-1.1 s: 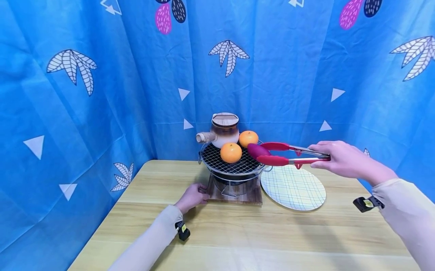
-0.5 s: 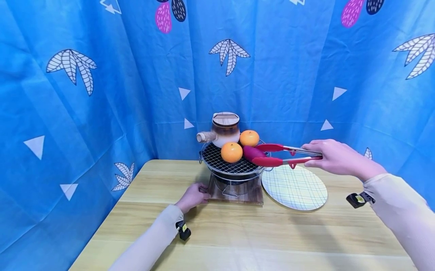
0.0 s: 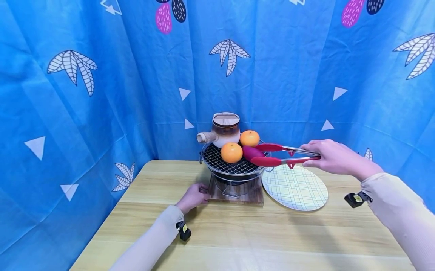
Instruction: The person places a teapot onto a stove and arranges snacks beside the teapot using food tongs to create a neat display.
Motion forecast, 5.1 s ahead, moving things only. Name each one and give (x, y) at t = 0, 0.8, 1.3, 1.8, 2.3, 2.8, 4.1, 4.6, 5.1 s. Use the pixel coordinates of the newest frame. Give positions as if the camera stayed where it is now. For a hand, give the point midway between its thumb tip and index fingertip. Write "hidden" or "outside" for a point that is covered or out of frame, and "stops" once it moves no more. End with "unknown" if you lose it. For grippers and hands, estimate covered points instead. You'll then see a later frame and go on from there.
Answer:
red-tipped metal food tongs: (285, 155) (288, 154) (298, 155) (310, 158) (322, 164) (332, 169) (335, 184) (333, 186) (329, 188)
right hand: (299, 157) (303, 158) (313, 159) (325, 164) (336, 171) (346, 178) (348, 193) (346, 195) (341, 197)

